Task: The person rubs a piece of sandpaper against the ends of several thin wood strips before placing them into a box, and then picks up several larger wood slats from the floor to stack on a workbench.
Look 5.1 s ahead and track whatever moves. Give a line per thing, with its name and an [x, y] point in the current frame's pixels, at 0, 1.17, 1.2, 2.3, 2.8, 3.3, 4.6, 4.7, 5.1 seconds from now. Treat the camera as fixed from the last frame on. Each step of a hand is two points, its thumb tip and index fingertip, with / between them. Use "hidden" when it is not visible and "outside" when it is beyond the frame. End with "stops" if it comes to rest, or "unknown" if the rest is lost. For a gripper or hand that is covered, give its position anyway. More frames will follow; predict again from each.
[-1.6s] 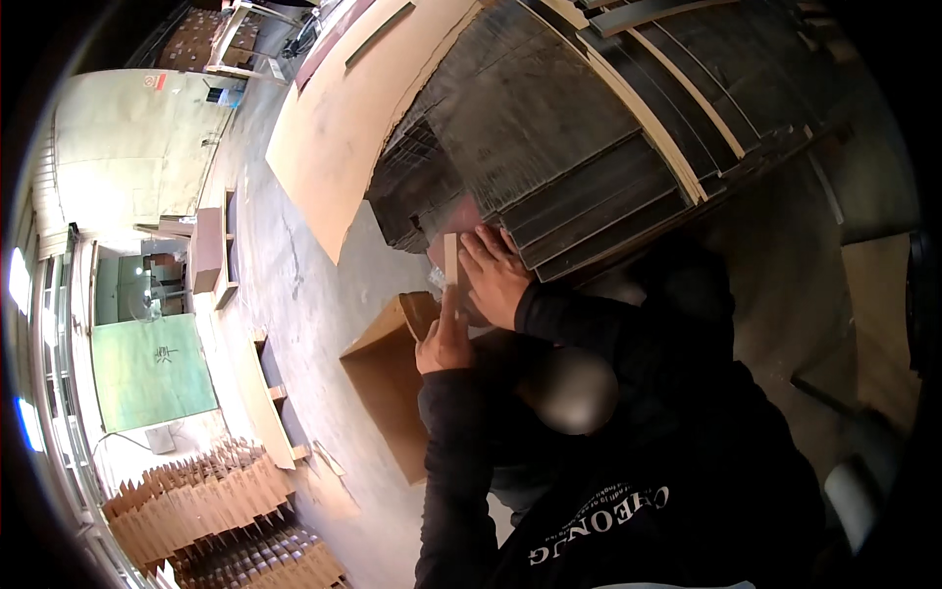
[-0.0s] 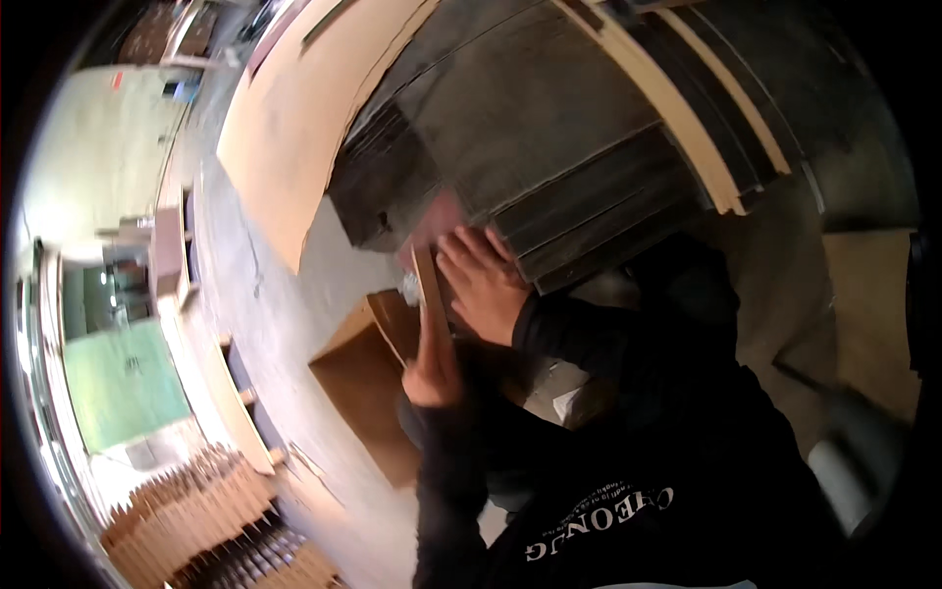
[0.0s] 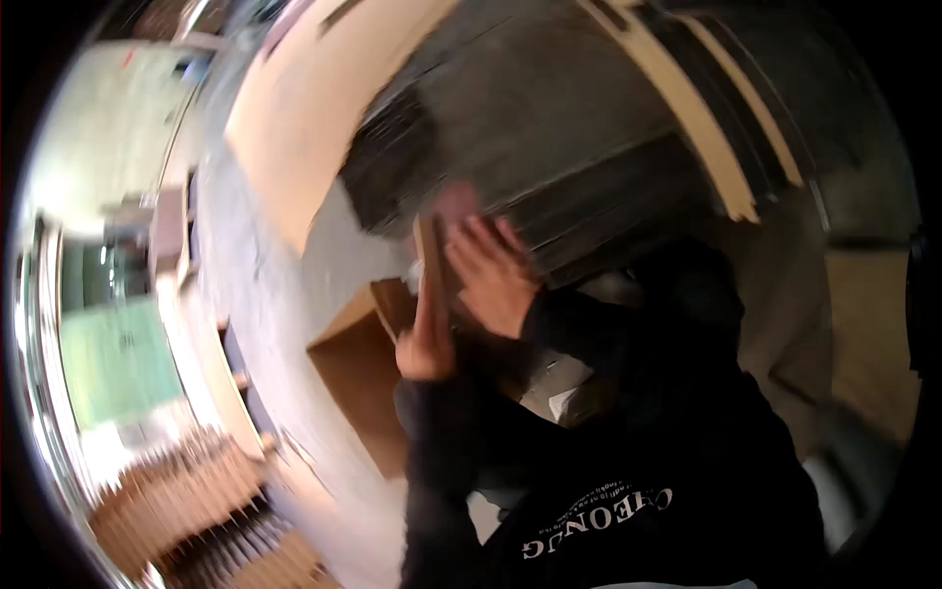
thin wood strip: [430, 268] [326, 380] [325, 393] hidden hidden hidden hidden hidden hidden
thin wood strip: hidden hidden hidden [385, 281] [422, 225] [445, 270] [386, 199] [366, 177] [431, 245]
left hand: [463, 312]/[441, 271] [358, 395]/[331, 388] [354, 407]/[329, 400] [465, 336]/[421, 295] [441, 290]/[418, 257] [455, 326]/[436, 291] [377, 184]/[354, 183] [387, 187]/[370, 186] [429, 288]/[417, 282]

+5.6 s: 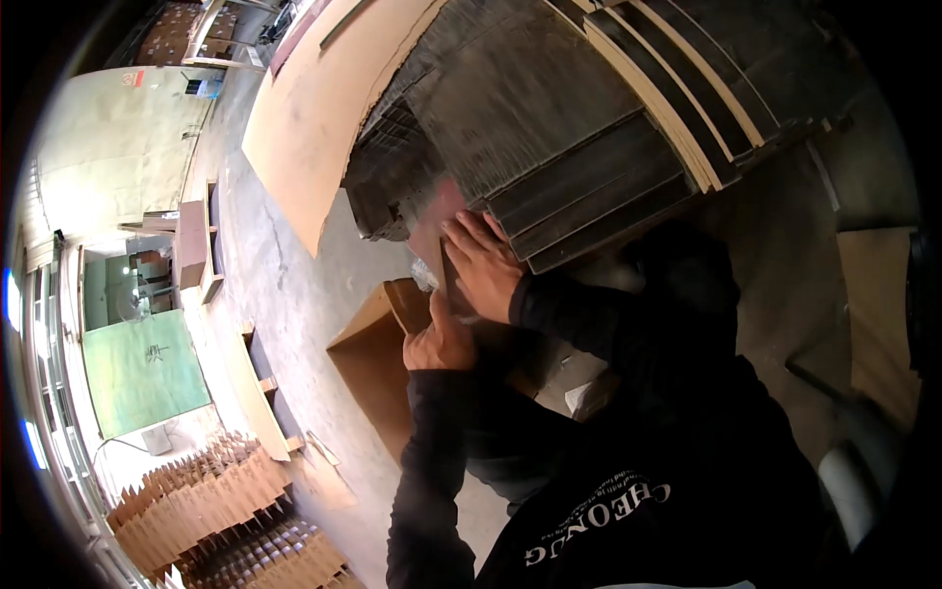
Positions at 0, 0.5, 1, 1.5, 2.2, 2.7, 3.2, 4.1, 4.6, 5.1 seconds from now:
thin wood strip: [446, 277] [419, 218] [409, 200] hidden hidden hidden hidden hidden hidden hidden
thin wood strip: hidden hidden hidden hidden [644, 105] [446, 219] [419, 227] [413, 204] [427, 263] [422, 272]
left hand: [452, 315]/[431, 289] [437, 263]/[407, 231] [413, 247]/[392, 222] [383, 311]/[355, 284] [704, 166]/[620, 98] [495, 302]/[459, 250] [438, 293]/[417, 263] [427, 271]/[408, 240] [439, 310]/[416, 283] [427, 306]/[411, 279]

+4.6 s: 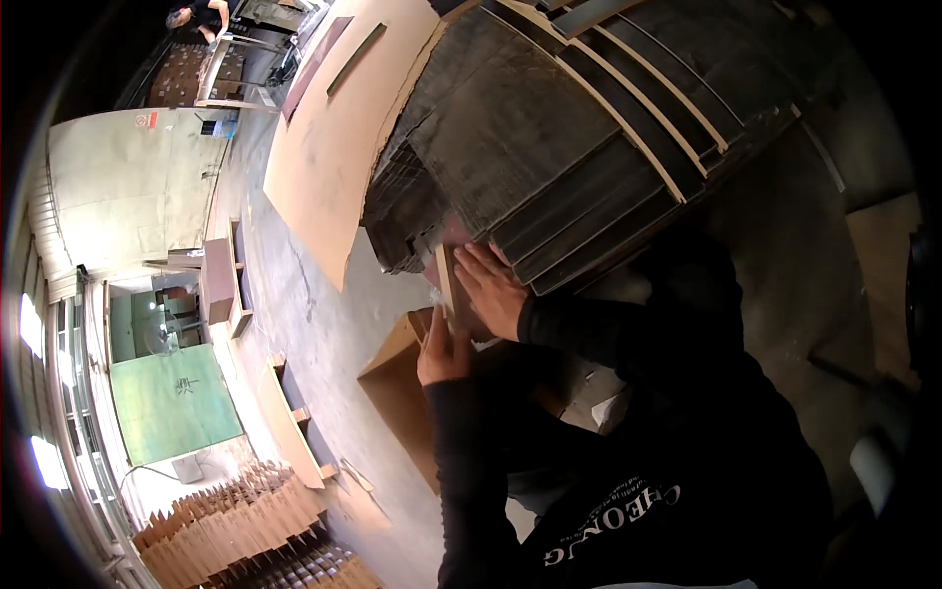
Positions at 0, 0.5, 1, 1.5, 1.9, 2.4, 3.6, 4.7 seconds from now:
thin wood strip: [447, 287] [443, 296] [431, 268] [426, 381] hidden hidden hidden hidden
thin wood strip: hidden hidden hidden hidden hidden [616, 128] [450, 287] [445, 257]
left hand: [461, 331]/[439, 306] [449, 327]/[433, 303] [443, 312]/[426, 289] [390, 372]/[365, 359] [665, 206]/[599, 138] [655, 175]/[599, 136] [470, 333]/[442, 307] [458, 300]/[438, 271]

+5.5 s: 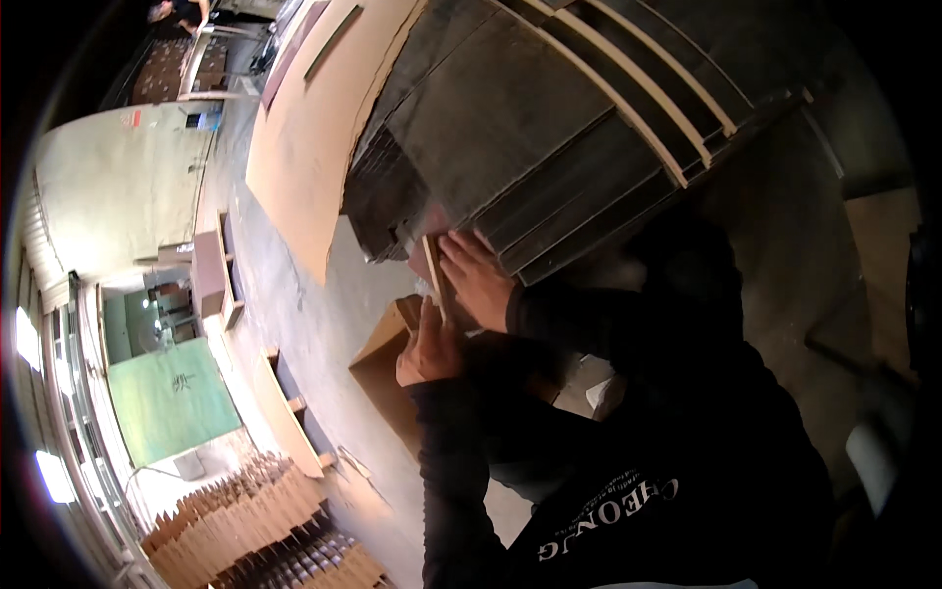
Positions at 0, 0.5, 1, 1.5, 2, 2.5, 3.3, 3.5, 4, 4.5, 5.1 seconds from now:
large cardboard sheet: [315, 110] [315, 110] [315, 110] [315, 110] [315, 110] [315, 110] [315, 110] [315, 110] [315, 110] [315, 110] [259, 125]
thin wood strip: [437, 277] [426, 307] [439, 311] [436, 286] [410, 257] hidden hidden hidden hidden hidden hidden
left hand: [442, 324]/[424, 295] [448, 341]/[422, 317] [447, 334]/[426, 308] [440, 322]/[418, 298] [435, 290]/[413, 265] [379, 384]/[363, 382] [415, 263]/[397, 257] [367, 261]/[359, 267] [368, 222]/[370, 214] [387, 219]/[386, 208] [303, 247]/[306, 235]
right hand: [458, 292]/[443, 255] [456, 292]/[441, 256] [454, 300]/[440, 263] [451, 303]/[437, 264] [454, 296]/[440, 258] [471, 274]/[453, 242] [481, 269]/[447, 239] [477, 276]/[446, 241] [482, 278]/[447, 245] [481, 280]/[447, 245] [448, 301]/[421, 265]

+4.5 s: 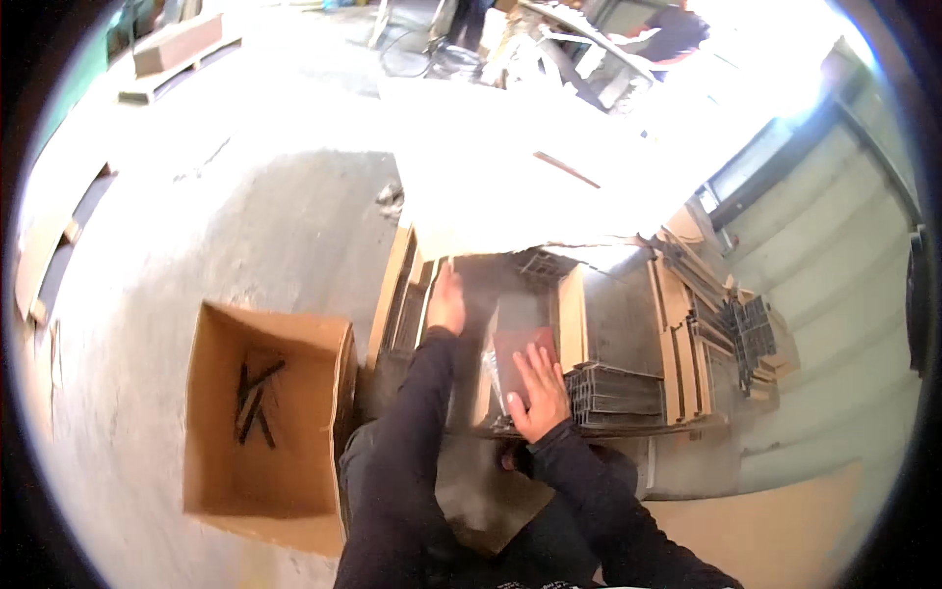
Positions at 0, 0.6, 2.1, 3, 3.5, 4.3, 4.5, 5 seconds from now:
large cardboard sheet: [530, 177] [573, 172] [485, 270] [459, 275] [433, 269] [376, 293] [377, 324] [401, 323]
long maroon sandpaper sheet: [516, 111] [516, 111] [516, 111] [516, 111] [516, 111] [516, 111] [516, 111] [300, 261]
dark narrow wood slat: [567, 169] [567, 169] [567, 169] [371, 277] [587, 292] hidden hidden hidden
left hand: [460, 281]/[453, 270] [411, 203]/[416, 200] [246, 505]/[217, 480] [248, 547]/[215, 533] [240, 563]/[210, 560] [247, 577]/[207, 563] outside/[217, 576] outside
right hand: [522, 397]/[529, 357] [513, 391]/[528, 353] [537, 306]/[522, 295] [426, 300]/[432, 275] [625, 317]/[630, 301] [616, 324]/[617, 308] [594, 279]/[600, 254] [315, 248]/[330, 200]

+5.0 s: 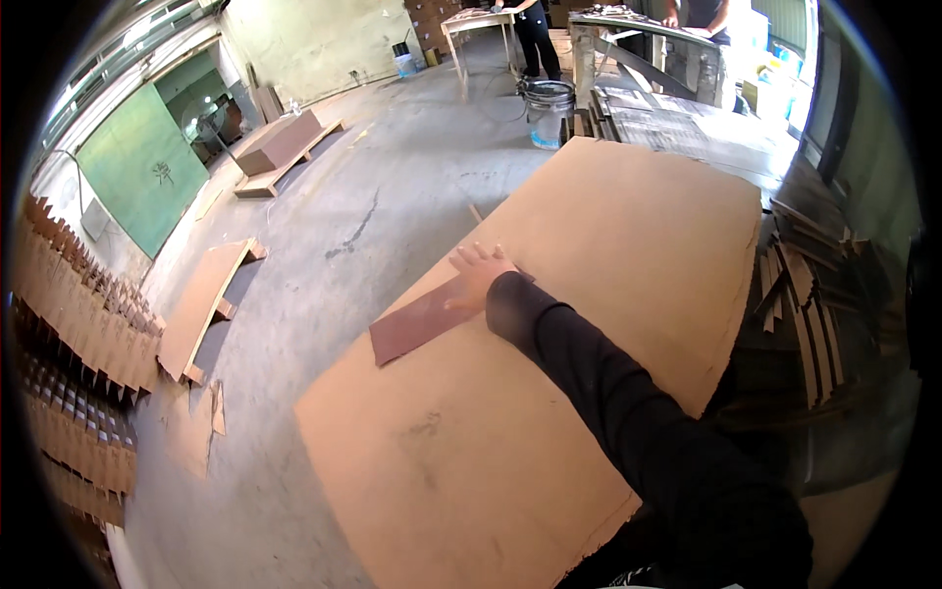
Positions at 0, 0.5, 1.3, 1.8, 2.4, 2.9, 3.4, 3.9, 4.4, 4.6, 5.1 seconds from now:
large cardboard sheet: [537, 353] [528, 354] [431, 419] [417, 326] [324, 133] [99, 182] hidden outside stops
long maroon sandpaper sheet: [442, 314] [470, 321] [586, 567] [874, 380] [903, 299] outside outside hidden [760, 504] [758, 512] [682, 513]
left hand: outside outside/[389, 579] outside outside/[154, 564] unknown
right hand: [449, 302]/[452, 259] [479, 326]/[487, 271] [657, 420]/[627, 358] [842, 326]/[829, 284] [867, 243]/[821, 177] unknown

